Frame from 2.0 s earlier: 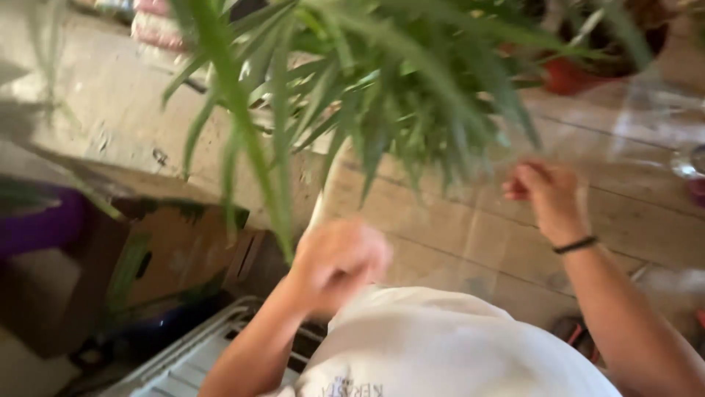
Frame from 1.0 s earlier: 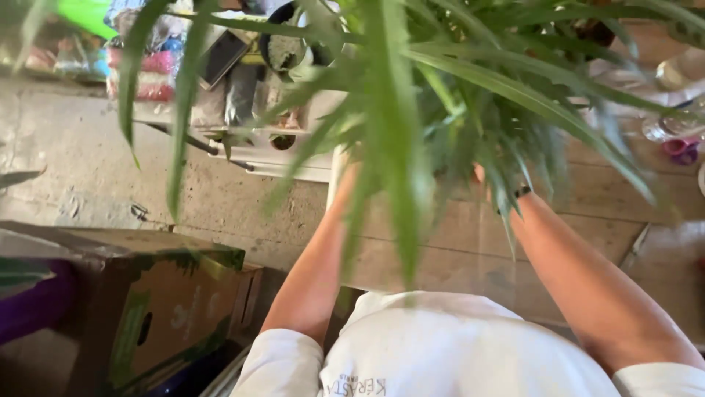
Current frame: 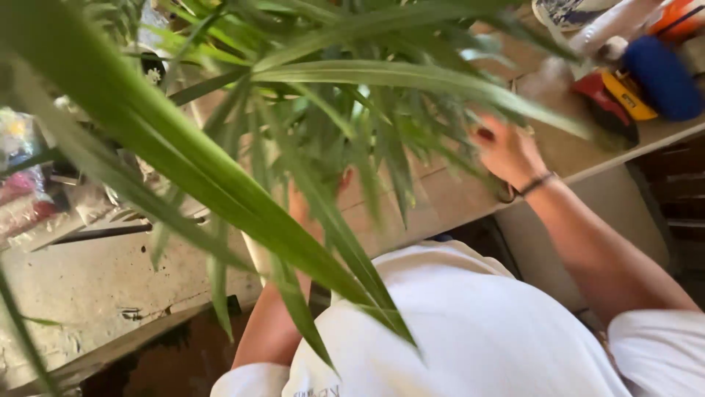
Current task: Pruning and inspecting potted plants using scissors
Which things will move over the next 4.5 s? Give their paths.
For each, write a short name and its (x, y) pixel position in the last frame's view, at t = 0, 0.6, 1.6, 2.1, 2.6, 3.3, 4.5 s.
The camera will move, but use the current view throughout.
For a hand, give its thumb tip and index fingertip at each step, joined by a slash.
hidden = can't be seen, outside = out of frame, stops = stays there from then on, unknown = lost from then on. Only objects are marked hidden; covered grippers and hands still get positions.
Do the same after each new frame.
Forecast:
black and red scissors: (511, 154) (515, 154) (387, 234) (318, 265) (306, 240) (454, 243) hidden
small dried leaf sprig: hidden hidden hidden hidden (299, 192) (284, 154) (282, 146)
left hand: (329, 180)/(322, 172) (359, 214)/(354, 198) (271, 172)/(275, 151) (269, 193)/(275, 188) (274, 196)/(280, 196) (244, 190)/(243, 192) (243, 147)/(235, 149)
right hand: (472, 133)/(474, 117) (506, 179)/(522, 165) (418, 268)/(418, 260) (388, 287)/(381, 284) (376, 238)/(400, 257) (505, 254)/(503, 250) (389, 173)/(406, 167)

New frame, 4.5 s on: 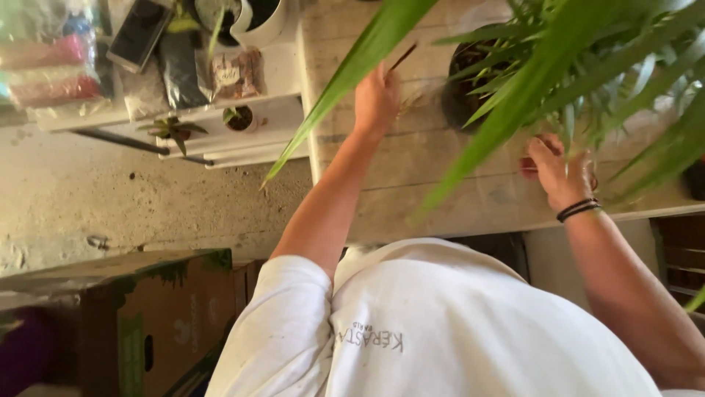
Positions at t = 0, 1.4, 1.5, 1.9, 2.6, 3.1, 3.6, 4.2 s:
palm plant in black pot: (490, 79) (503, 140) (508, 143) (526, 138) (526, 142) (515, 146) (496, 130) (489, 133)
short dark stem piece: (403, 56) (384, 57) stops
left hand: (391, 78)/(383, 76) (526, 149)/(462, 91) (536, 156)/(475, 93) (545, 145)/(481, 90) (514, 150)/(485, 95) (518, 173)/(469, 116) (489, 152)/(461, 120) (484, 154)/(459, 129)
right hand: (534, 145)/(557, 144) (552, 139)/(549, 144) (558, 137)/(552, 141) (586, 126)/(581, 133) (589, 147)/(590, 124) (550, 163)/(567, 145) (542, 118)/(531, 89) (526, 68)/(528, 67)

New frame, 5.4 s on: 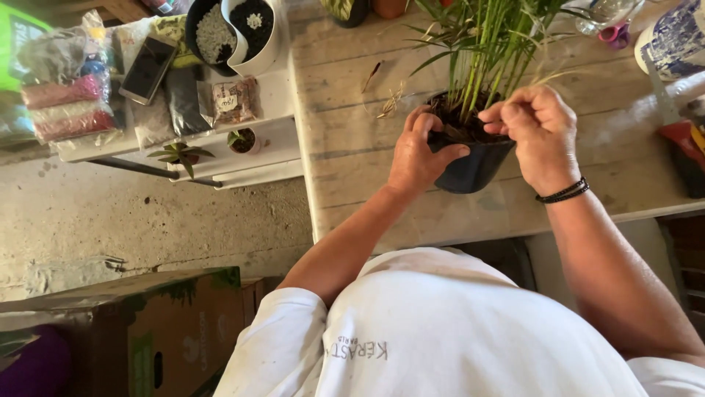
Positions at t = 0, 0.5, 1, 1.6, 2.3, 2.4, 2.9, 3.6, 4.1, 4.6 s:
palm plant in black pot: (470, 135) (476, 135) (479, 134) (481, 137) (465, 144) (457, 144) (461, 138) (457, 142) stops
thin dried stem: (529, 88) (584, 99) (659, 107) (532, 186) (532, 186) (532, 186) hidden hidden hidden hidden
short brown stem piece: hidden hidden hidden hidden hidden hidden hidden (488, 52) (507, 83) (569, 106)
left hand: (464, 152)/(438, 132) (470, 154)/(445, 133) (468, 152)/(441, 134) (467, 157)/(447, 128) (453, 168)/(431, 149) (448, 165)/(426, 148) (457, 164)/(431, 147) (457, 167)/(431, 149) (456, 168)/(430, 146) (455, 161)/(430, 142)
right hand: (505, 104)/(505, 108) (541, 103)/(546, 109) (667, 63)/(659, 63) (543, 126)/(560, 139) (513, 120)/(514, 122) (507, 112)/(511, 113) (530, 85)/(529, 91) (490, 43)/(485, 64) (515, 78)/(507, 86) (478, 118)/(472, 108)

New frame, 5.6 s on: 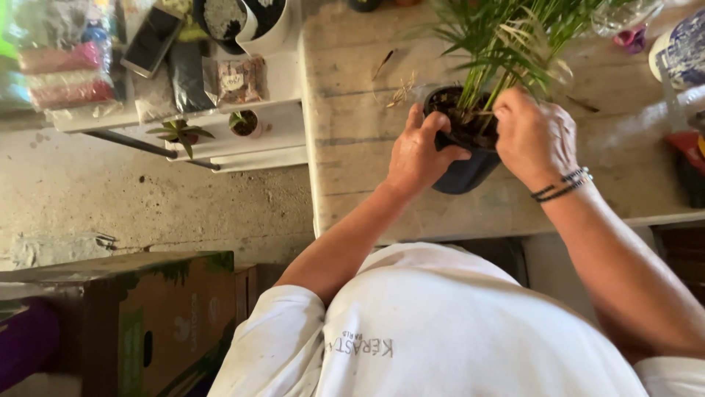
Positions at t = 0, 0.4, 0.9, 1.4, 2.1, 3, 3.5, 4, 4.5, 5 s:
dried yellowish frond: (527, 61) (696, 154) hidden hidden hidden hidden hidden hidden hidden hidden
right hand: (500, 108)/(500, 110) (615, 103)/(599, 109) (472, 104)/(475, 90) (518, 93)/(517, 98) (477, 116)/(475, 94) (484, 72)/(492, 90) (486, 80)/(484, 100) (463, 95)/(445, 89) (490, 75)/(474, 75) (470, 81)/(483, 103)

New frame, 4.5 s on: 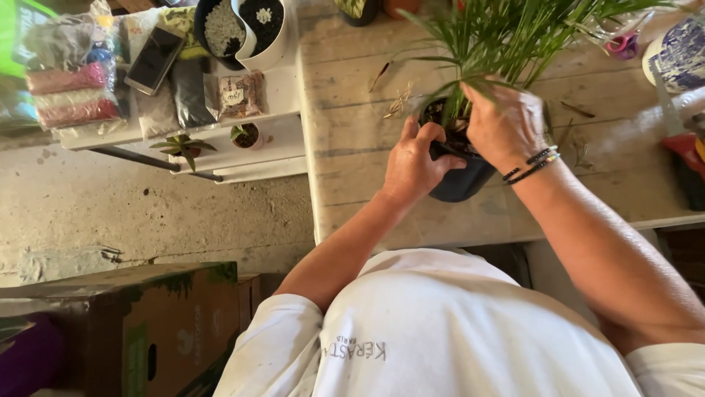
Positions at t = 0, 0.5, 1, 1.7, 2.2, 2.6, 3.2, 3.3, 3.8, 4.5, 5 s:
palm plant in black pot: (463, 142) (467, 140) (471, 140) (475, 140) (471, 141) (474, 141) (478, 141) (479, 142) (485, 147) (484, 149) (478, 145)
left hand: (464, 165)/(440, 140) (469, 161)/(446, 136) (468, 158)/(460, 125) (474, 170)/(457, 110) (473, 172)/(456, 105) (473, 171)/(455, 106) (466, 168)/(451, 104) (464, 170)/(452, 106) (466, 174)/(456, 109) (470, 177)/(460, 103) (456, 159)/(473, 109)
right hand: (480, 90)/(465, 90) (462, 97)/(475, 117) (451, 108)/(449, 115) (513, 51)/(516, 30) (552, 20)/(547, 37) (610, 1)/(597, 9) (569, 122)/(564, 121) (557, 129)/(554, 125) (607, 48)/(618, 38) (521, 134)/(532, 123) (504, 111)/(509, 87)

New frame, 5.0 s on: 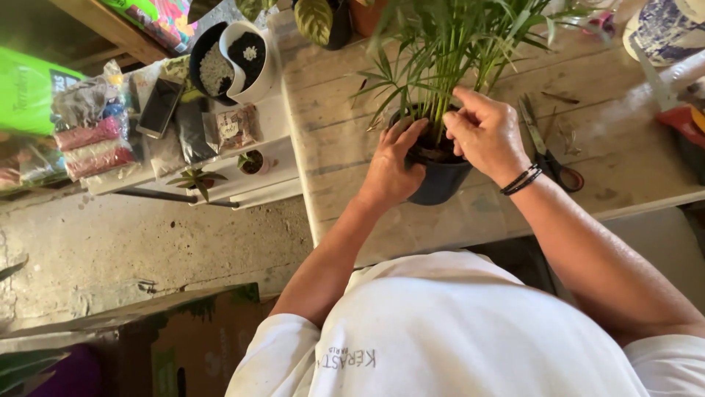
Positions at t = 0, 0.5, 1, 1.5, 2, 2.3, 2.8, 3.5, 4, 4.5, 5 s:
palm plant in black pot: (438, 149) (434, 144) (432, 142) (432, 145) (425, 144) (424, 145) (422, 146) (420, 148) (428, 146) (421, 145) (421, 146)
long withered stalk: hidden hidden hidden (488, 58) (493, 68) (483, 80) (467, 118) (457, 140) (458, 155) (577, 152) hidden
left hand: (421, 165)/(426, 116) (446, 141)/(427, 117) (432, 115)/(423, 118) (429, 122)/(424, 127) (421, 122)/(419, 127) (422, 121)/(417, 128) (428, 131)/(417, 127) (427, 128)/(418, 124) (433, 133)/(426, 127) (419, 127)/(413, 123) (405, 128)/(400, 123)
right hand: (449, 115)/(453, 91) (457, 103)/(445, 82) (463, 100)/(463, 80) (483, 49)/(488, 32) (473, 61)/(477, 62) (477, 82)/(473, 95) (465, 115)/(465, 129) (459, 159)/(467, 163) (461, 171)/(487, 177) (555, 135)/(556, 145) (517, 125)/(526, 99)

